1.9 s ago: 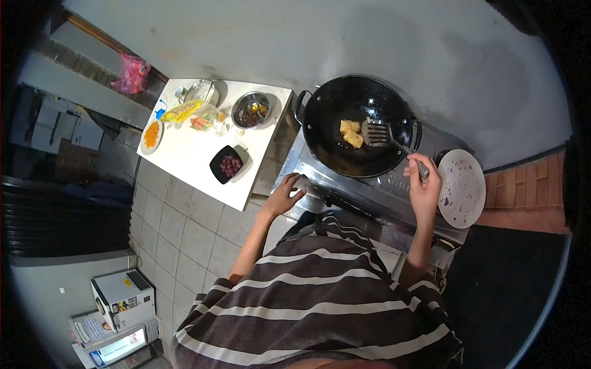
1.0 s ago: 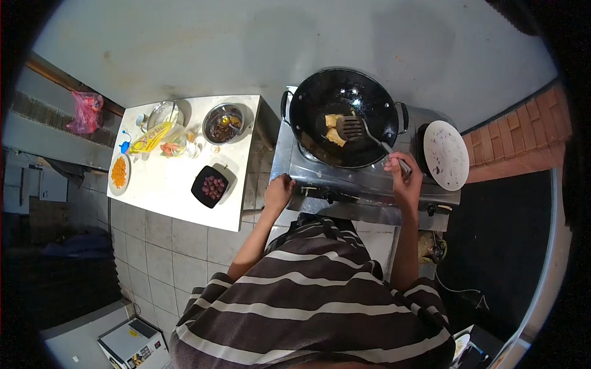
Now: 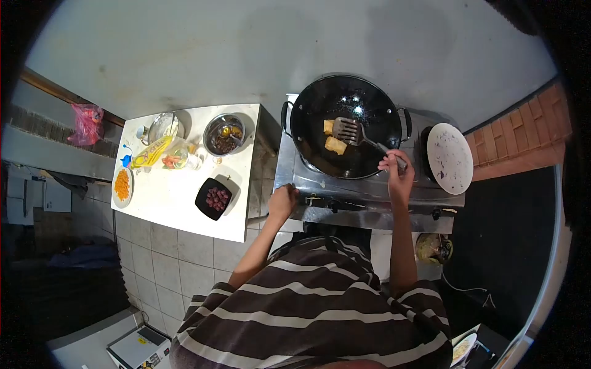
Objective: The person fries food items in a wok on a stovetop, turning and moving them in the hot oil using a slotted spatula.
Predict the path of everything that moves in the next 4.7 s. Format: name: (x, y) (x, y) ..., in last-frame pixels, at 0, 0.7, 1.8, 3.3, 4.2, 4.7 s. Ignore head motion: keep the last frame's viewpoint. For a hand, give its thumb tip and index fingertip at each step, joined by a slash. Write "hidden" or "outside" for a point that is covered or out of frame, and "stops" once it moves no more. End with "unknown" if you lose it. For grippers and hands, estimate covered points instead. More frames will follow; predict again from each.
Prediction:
metal slotted spatula: (368, 141) (375, 149) (385, 155) (388, 124) (380, 116) (384, 112)
golden fried food piece: (331, 127) (336, 124) (337, 121) (337, 121) (338, 120) (343, 119)
golden fried food piece: (335, 145) (339, 153) (349, 158) (347, 134) stops
right hand: (392, 153)/(389, 151) (402, 167)/(397, 166) (418, 175)/(413, 175) (395, 111)/(398, 115) (398, 107)/(397, 111) (396, 107)/(398, 109)

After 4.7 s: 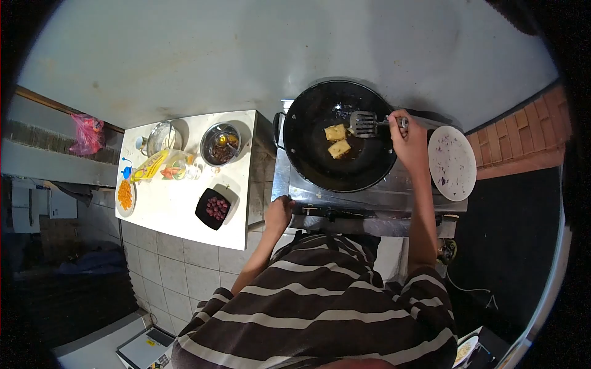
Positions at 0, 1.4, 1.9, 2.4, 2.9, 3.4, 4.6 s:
metal slotted spatula: (380, 124) (368, 126) (360, 132) (360, 125) (355, 128) (359, 137) (369, 146)
golden fried food piece: (335, 133) (326, 137) (318, 143) (323, 144) (322, 145) (324, 156) (326, 149)
right hand: (392, 117)/(394, 120) (388, 116)/(386, 120) (382, 124)/(380, 127) (375, 122)/(378, 124) (378, 122)/(375, 125) (386, 138)/(383, 139) (392, 153)/(391, 153)

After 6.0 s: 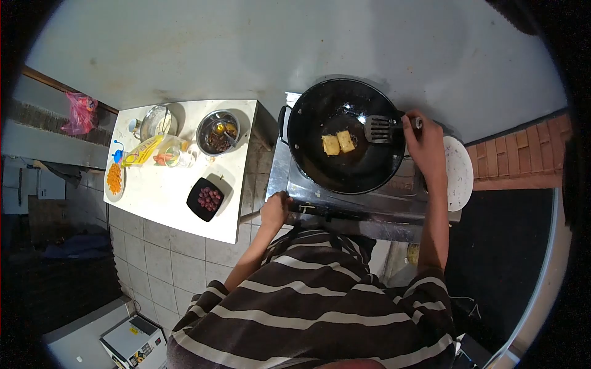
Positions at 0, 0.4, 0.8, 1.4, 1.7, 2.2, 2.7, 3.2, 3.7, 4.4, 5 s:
metal slotted spatula: (392, 126) (383, 121) (362, 108) (349, 117) (379, 111) (384, 122) (377, 117) (392, 127) (392, 139) (366, 147) (362, 150)
right hand: (407, 119)/(410, 119) (397, 112)/(400, 112) (380, 108)/(378, 103) (366, 117)/(362, 111) (394, 104)/(397, 102) (397, 108)/(400, 110) (400, 105)/(398, 107) (415, 114)/(415, 117) (409, 124)/(413, 129) (368, 142)/(376, 141) (368, 164)/(371, 159)

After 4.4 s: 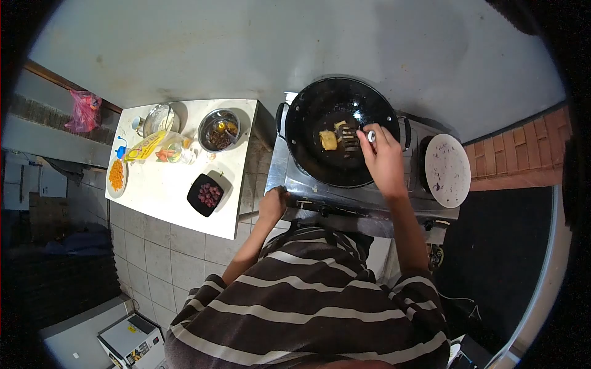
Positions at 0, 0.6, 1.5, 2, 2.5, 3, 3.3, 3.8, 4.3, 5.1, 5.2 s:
metal slotted spatula: (358, 139) (355, 143) (351, 149) (348, 142) (351, 147) (355, 153) (359, 156) (369, 153) (372, 154) (357, 150) (360, 150)
right hand: (360, 134)/(368, 133) (361, 156)/(364, 152) (356, 161)/(361, 166) (359, 152)/(360, 150) (368, 158)/(366, 158) (368, 167)/(367, 167) (376, 168)/(372, 169) (379, 170)/(379, 169) (380, 166)/(381, 166) (365, 165)/(366, 164) (365, 165)/(367, 165)

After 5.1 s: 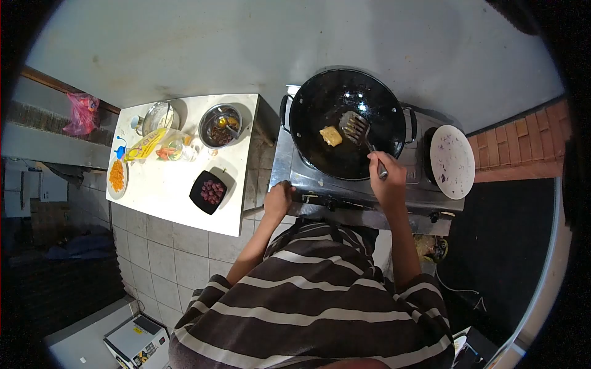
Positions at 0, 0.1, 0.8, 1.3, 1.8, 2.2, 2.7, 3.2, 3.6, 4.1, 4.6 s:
golden fried food piece: (331, 136) (334, 134) (331, 135) (333, 135) (334, 134) (334, 134) (334, 134) (328, 133) (336, 134) (335, 133) (327, 117)
golden fried food piece: (354, 126) (356, 125) (351, 128) (353, 126) (354, 118) (349, 123) (351, 121) (339, 122) (346, 120) stops
right hand: (373, 156)/(375, 155) (374, 157)/(376, 157) (379, 154)/(377, 154) (384, 158)/(381, 157) (375, 159)/(376, 157) (370, 154)/(368, 153) (378, 155)/(376, 154) (375, 154)/(372, 154) (376, 158)/(377, 160) (383, 105)/(388, 123) (388, 130)/(381, 142)

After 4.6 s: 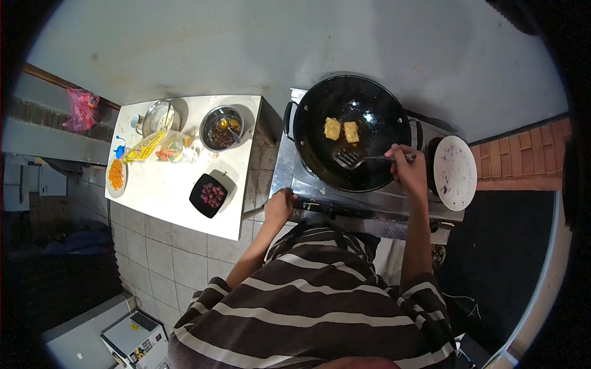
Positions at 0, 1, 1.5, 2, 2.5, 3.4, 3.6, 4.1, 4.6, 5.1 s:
metal slotted spatula: (371, 159) (368, 145) (367, 141) (362, 144) (366, 150) (376, 157) (377, 159) (387, 159) (376, 153) (370, 155)
golden fried food piece: (332, 128) (338, 132) (338, 132) (338, 137) (333, 141) (337, 150) (338, 153) (347, 145) (348, 143) (344, 147)
right hand: (394, 144)/(387, 156) (367, 148)/(372, 152) (363, 151)/(368, 153) (365, 164)/(367, 161) (378, 165)/(376, 165) (398, 172)/(391, 173) (400, 175)/(392, 177) (403, 178)/(396, 179) (379, 178)/(379, 174) (376, 177)/(376, 173)

